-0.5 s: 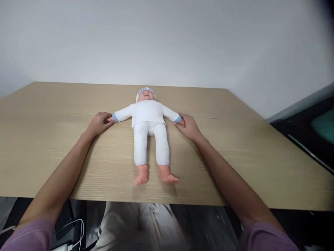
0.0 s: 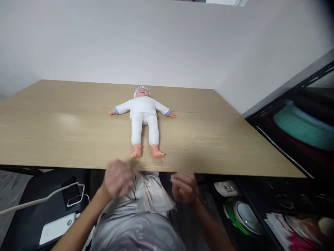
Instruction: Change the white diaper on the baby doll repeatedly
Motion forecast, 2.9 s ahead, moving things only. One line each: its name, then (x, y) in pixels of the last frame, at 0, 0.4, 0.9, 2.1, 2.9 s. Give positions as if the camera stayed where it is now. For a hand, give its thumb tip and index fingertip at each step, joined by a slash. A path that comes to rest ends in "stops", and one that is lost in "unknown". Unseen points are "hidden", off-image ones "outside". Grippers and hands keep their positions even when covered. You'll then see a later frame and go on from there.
white diaper: (150, 194) (149, 192) (164, 234) (144, 183) (146, 170)
left hand: (132, 177)/(133, 169) (148, 188)/(142, 187) outside/(155, 231) (125, 182)/(119, 176) (152, 142)/(160, 143)
right hand: (170, 178)/(168, 175) (158, 183)/(159, 182) (175, 243)/(172, 227) (140, 178)/(138, 160) (145, 172)/(143, 156)

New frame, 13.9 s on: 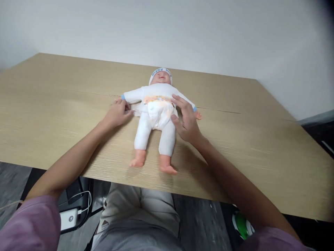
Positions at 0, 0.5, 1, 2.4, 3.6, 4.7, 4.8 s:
left hand: (132, 111)/(128, 109) (130, 108)/(128, 111) (134, 99)/(128, 105) (156, 106)/(150, 99) (154, 127)/(147, 129) (153, 127)/(140, 117) (153, 126)/(141, 116)
right hand: (171, 116)/(167, 99) (144, 99)/(139, 91) (138, 107)/(143, 112) (154, 96)/(157, 94) (161, 131)/(160, 130) (166, 124)/(174, 124) (167, 124)/(172, 125)

